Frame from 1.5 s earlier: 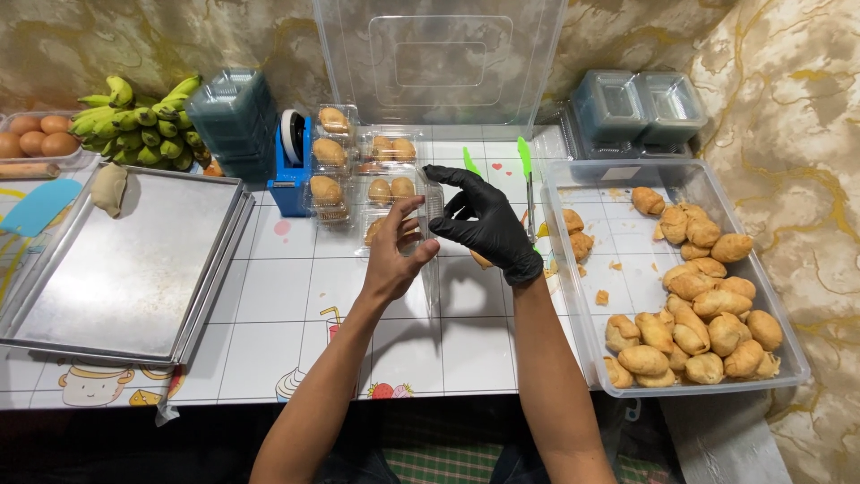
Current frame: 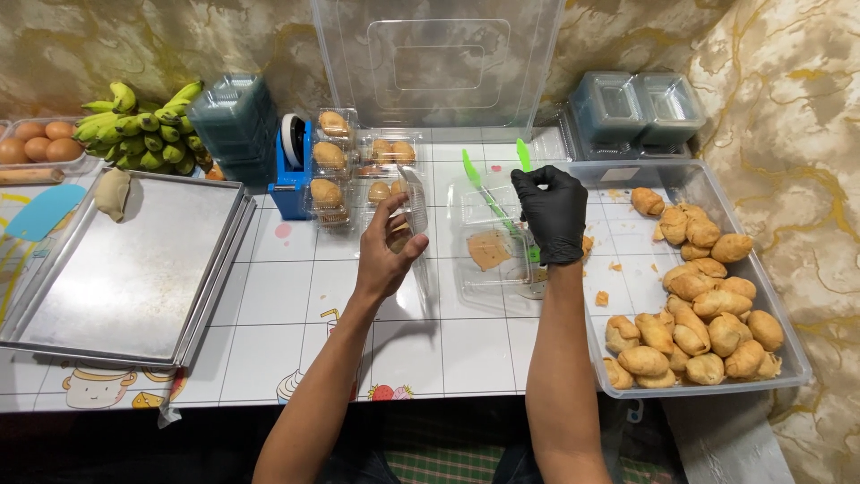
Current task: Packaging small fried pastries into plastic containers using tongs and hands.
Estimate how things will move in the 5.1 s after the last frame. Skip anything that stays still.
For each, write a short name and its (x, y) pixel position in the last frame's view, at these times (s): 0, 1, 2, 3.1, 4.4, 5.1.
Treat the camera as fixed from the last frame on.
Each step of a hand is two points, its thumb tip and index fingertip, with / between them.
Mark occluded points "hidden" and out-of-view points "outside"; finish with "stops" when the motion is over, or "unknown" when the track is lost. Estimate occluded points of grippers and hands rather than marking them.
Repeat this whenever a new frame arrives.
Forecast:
clear plastic clamshell container: (492, 245) (545, 146) (645, 99) stops
left hand: (425, 239)/(406, 197) (428, 240)/(408, 196) (434, 242)/(413, 199) (440, 244)/(422, 205) (436, 246)/(429, 210) (447, 249)/(425, 213)
right hand: (512, 173)/(518, 183) (598, 138)/(594, 144) (685, 115)/(713, 106) (419, 219)/(415, 167) (440, 224)/(433, 177) (433, 225)/(431, 191)

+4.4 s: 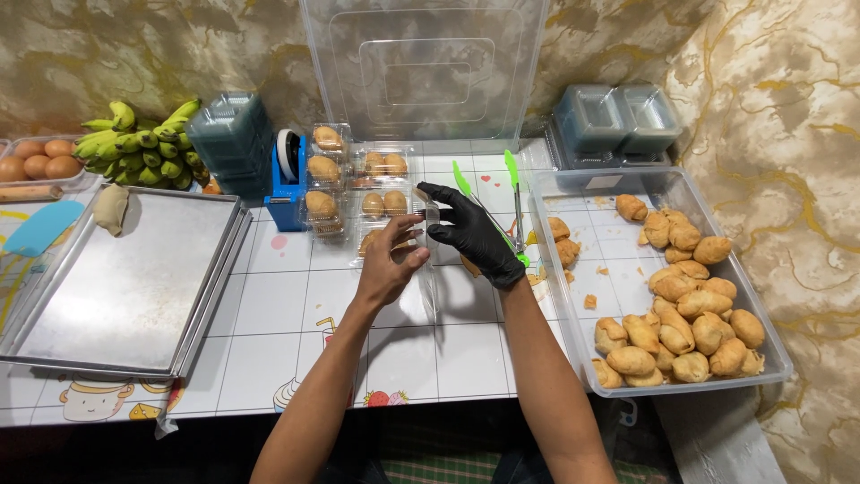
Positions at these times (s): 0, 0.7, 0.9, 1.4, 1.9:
clear plastic clamshell container: (423, 255) (418, 255) (414, 256) (409, 254) (380, 238)
clear plastic clamshell container: hidden hidden (429, 257) (448, 251) (475, 239)
left hand: (426, 253)/(419, 219) (437, 256)/(416, 222) (436, 252)/(418, 222) (422, 250)/(415, 232) (387, 239)/(388, 216)
right hand: (431, 232)/(422, 187) (422, 233)/(420, 200) (423, 237)/(426, 225) (456, 207)/(458, 199) (503, 178)/(504, 185)

